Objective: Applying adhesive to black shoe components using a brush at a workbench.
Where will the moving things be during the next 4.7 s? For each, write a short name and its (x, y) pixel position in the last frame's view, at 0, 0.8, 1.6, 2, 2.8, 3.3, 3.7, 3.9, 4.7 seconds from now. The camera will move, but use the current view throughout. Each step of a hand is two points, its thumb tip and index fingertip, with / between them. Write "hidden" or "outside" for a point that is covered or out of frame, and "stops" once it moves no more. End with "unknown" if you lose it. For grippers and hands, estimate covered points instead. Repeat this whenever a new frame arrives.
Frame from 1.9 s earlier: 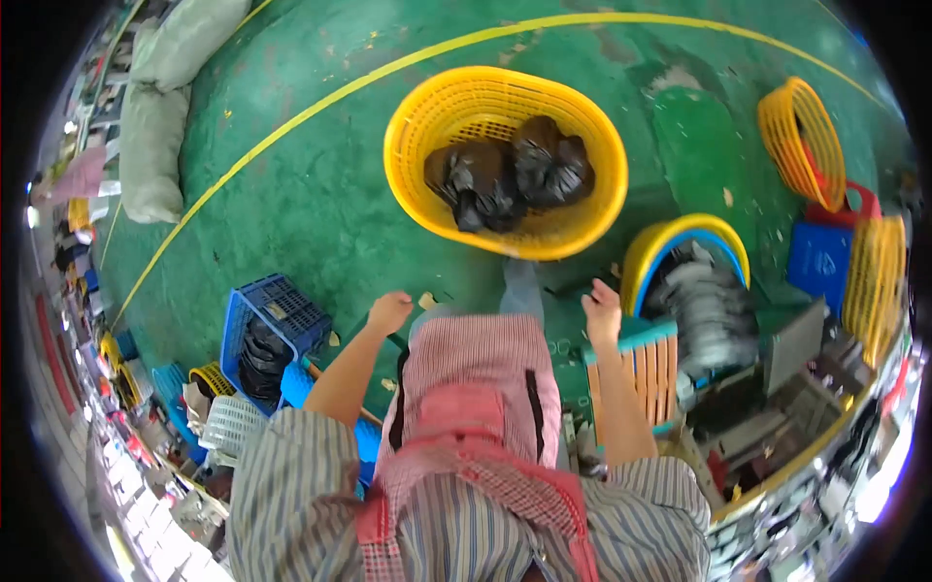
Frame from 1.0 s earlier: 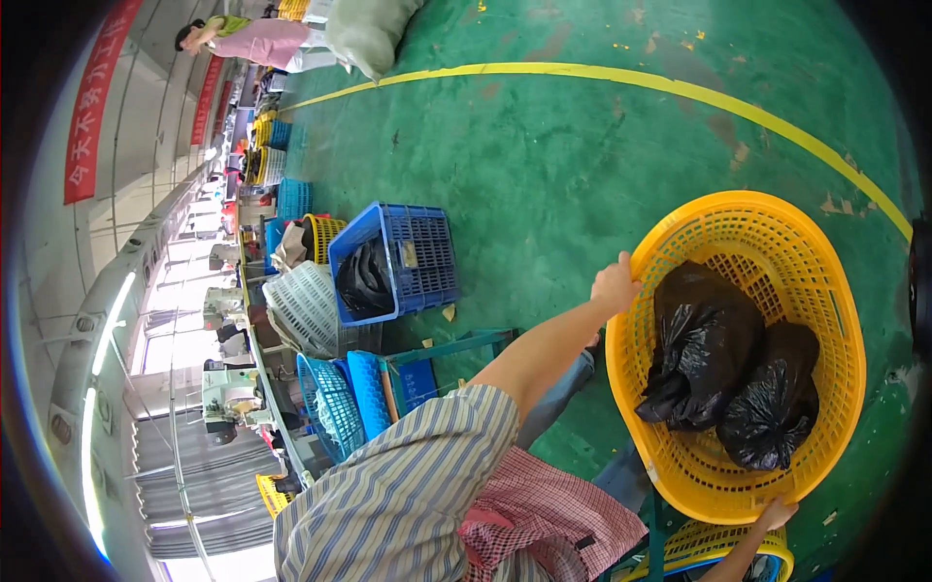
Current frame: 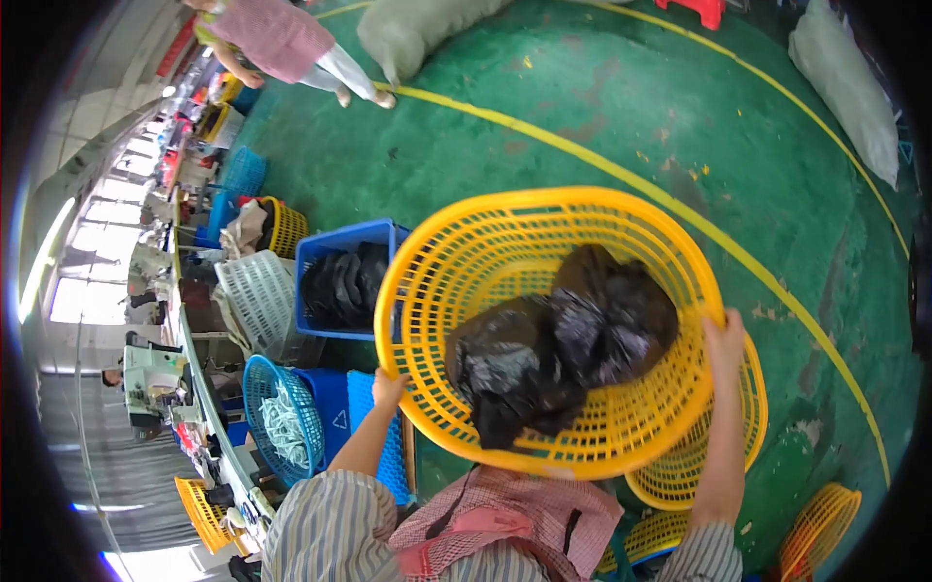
yellow basket holding black bags: (550, 332) (550, 289) (545, 285) (545, 285) hidden hidden hidden hidden hidden
empty yellow basket: (702, 429) (702, 429) (737, 412) (680, 353) (578, 251) stops
left hand: (409, 378)/(394, 372) (528, 381)/(513, 381) (565, 441)/(559, 428) (501, 430)/(503, 422) (478, 558)/(481, 550) outside outside outside outside
right hand: (708, 321)/(717, 318) (712, 401)/(725, 402) (696, 505)/(704, 500) (702, 498)/(710, 481) (531, 452)/(539, 439) (303, 551)/(304, 547) (294, 578)/(294, 576) (312, 579)/(308, 574) outside

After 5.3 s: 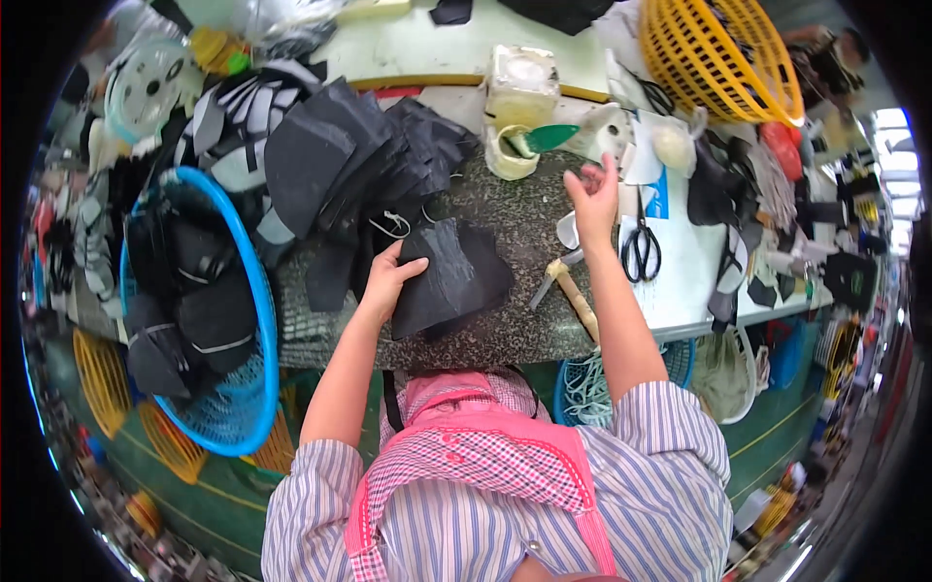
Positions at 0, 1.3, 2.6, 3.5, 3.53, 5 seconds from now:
green glue brush: (542, 140) (488, 224) (524, 280) (515, 265) (526, 264) (567, 147)
left hand: (428, 261)/(428, 242) (443, 262)/(434, 255) (481, 288)/(471, 248) (448, 312)/(464, 301) (448, 312)/(464, 300) (303, 145)/(272, 129)
right hand: (566, 178)/(603, 156) (494, 227)/(492, 223) (530, 271)/(522, 272) (518, 257)/(515, 251) (527, 267)/(525, 261) (576, 139)/(574, 140)

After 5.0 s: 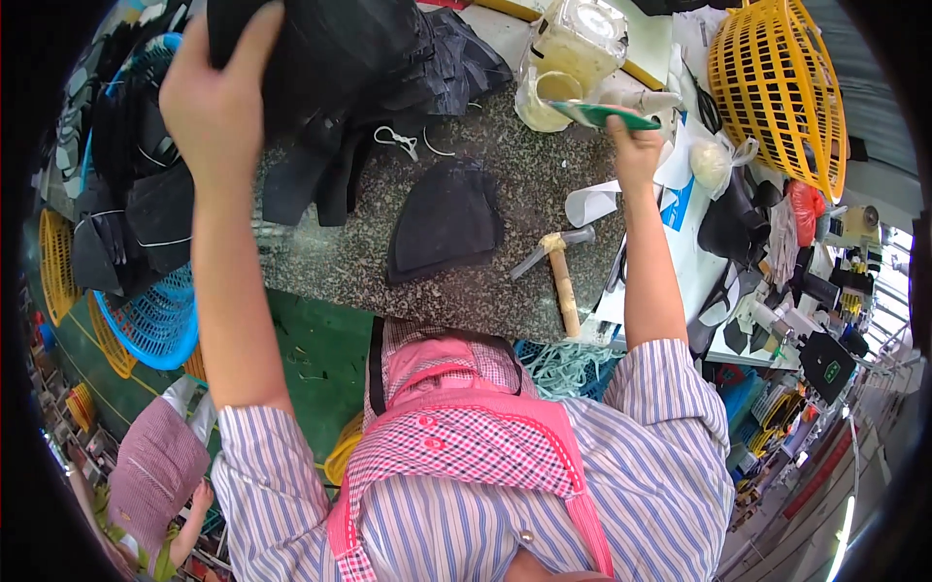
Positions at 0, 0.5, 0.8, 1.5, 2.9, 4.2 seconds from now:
green glue brush: (603, 115) (508, 147) (515, 170) (621, 115) (499, 170) (519, 232)
left hand: (286, 20)/outside (449, 266)/(457, 232) (448, 248)/(450, 228) (386, 161)/(387, 134) (328, 64)/(325, 34) (372, 141)/(382, 152)
right hand: (613, 111)/(610, 111) (507, 156)/(507, 154) (514, 187)/(517, 186) (623, 104)/(619, 114) (501, 179)/(500, 172) (520, 227)/(510, 222)

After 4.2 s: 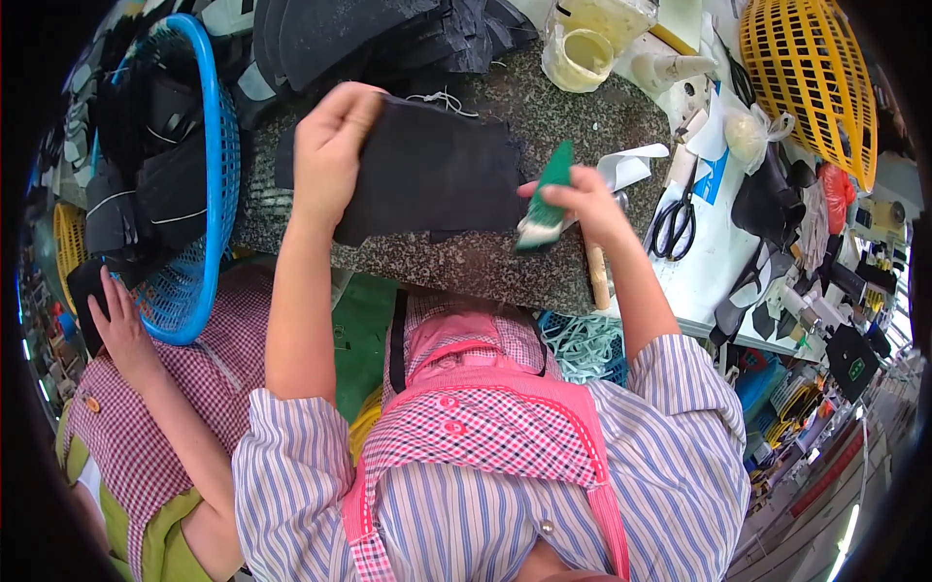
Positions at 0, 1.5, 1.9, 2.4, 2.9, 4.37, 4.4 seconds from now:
green glue brush: (548, 196) (587, 125) (657, 56) (538, 151) (552, 173) (578, 82) (574, 75)
left hand: (384, 98)/(395, 111) (272, 20)/outside (467, 241)/(486, 211) (476, 217)/(478, 209) (476, 219)/(478, 209) (376, 136)/(383, 141) (388, 144)/(392, 143)
right hand: (548, 192)/(537, 186) (580, 125)/(579, 124) (643, 58)/(645, 58) (540, 146)/(541, 142) (551, 185)/(551, 182) (583, 83)/(574, 75) (577, 78)/(569, 70)

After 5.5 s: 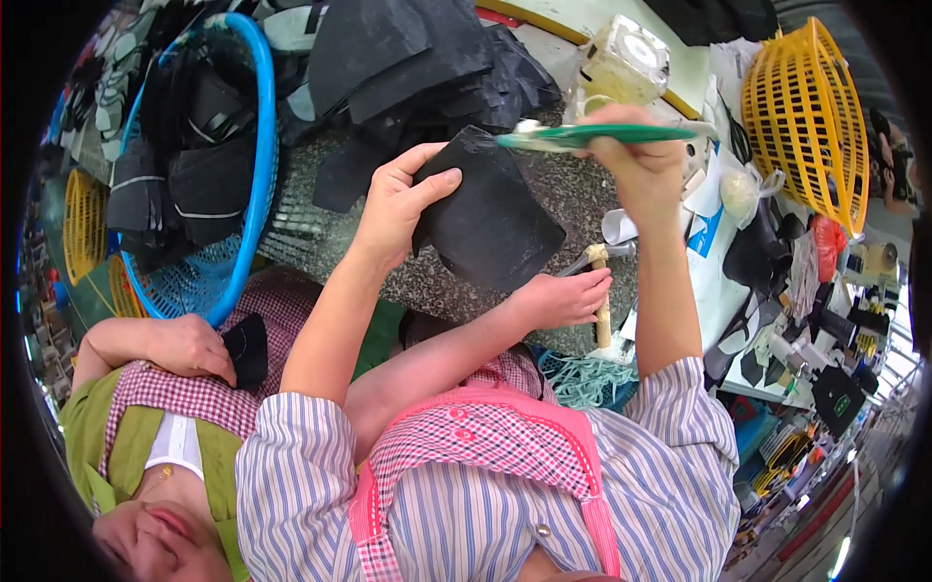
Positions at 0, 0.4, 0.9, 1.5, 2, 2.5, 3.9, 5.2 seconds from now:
green glue brush: (597, 137) (659, 160) (646, 113) outside outside (607, 136) (597, 174) (652, 150)
black shoe piece: (488, 208) (494, 183) (464, 153) (378, 46) (370, 47) (352, 19) hidden hidden
black shoe piece: hidden hidden hidden (454, 191) (454, 191) (454, 191) (491, 253) (528, 235)
left hand: (454, 171)/(459, 147) (455, 148)/(461, 126) (434, 136)/(427, 100) (346, 35)/(347, 23) (338, 29)/(338, 17) (405, 108)/(400, 94) (494, 239)/(481, 225) (517, 219)/(519, 203)
right hand: (596, 148)/(589, 134) (668, 166)/(659, 149) (645, 121)/(647, 120) outside (466, 8)/(466, 5) (609, 128)/(603, 120) (611, 170)/(604, 165) (662, 152)/(658, 148)

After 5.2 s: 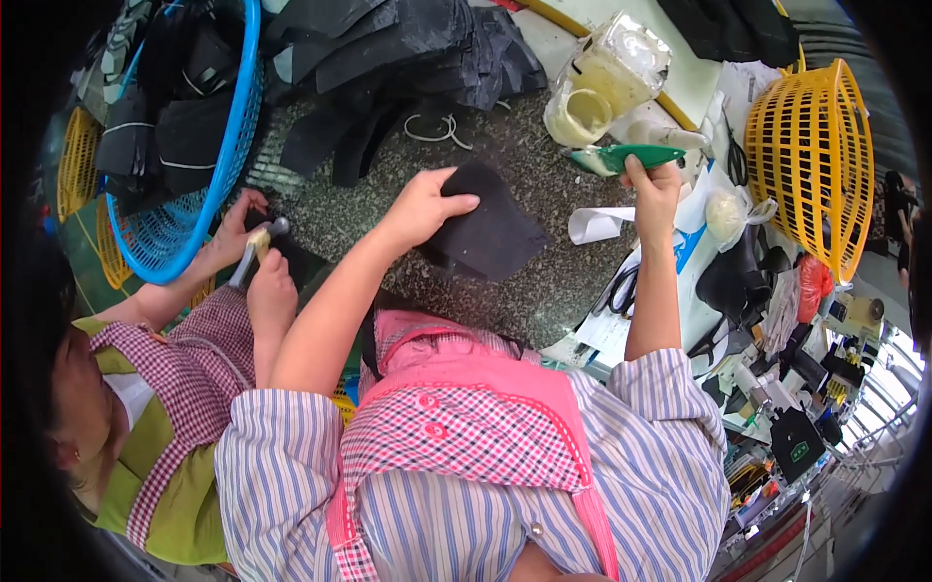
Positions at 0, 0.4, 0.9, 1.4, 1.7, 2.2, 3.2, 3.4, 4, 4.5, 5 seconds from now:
green glue brush: (623, 157) (570, 175) (579, 148) (582, 158) (617, 138) (596, 185) (552, 226) (564, 115) (588, 126) (574, 135) (574, 135)
black shoe piece: (484, 221) (472, 219) (473, 209) (455, 187) (472, 183) (450, 184) (432, 157) (424, 160) (334, 62) (367, 35) (353, 73)
left hand: (477, 205)/(483, 191) (472, 201)/(477, 190) (461, 189)/(468, 171) (446, 171)/(450, 153) (450, 198)/(468, 178) (450, 207)/(462, 200) (425, 178)/(423, 160) (422, 183)/(425, 165) (320, 49)/(320, 26) (351, 25)/outside (343, 70)/(356, 38)
right hand: (632, 160)/(630, 156) (572, 173)/(563, 167) (573, 155)/(568, 146) (598, 160)/(589, 151) (630, 142)/(626, 132) (601, 188)/(599, 183) (563, 221)/(564, 211) (562, 128)/(562, 113) (593, 136)/(596, 128) (561, 165)/(572, 136) (446, 77)/(460, 68)

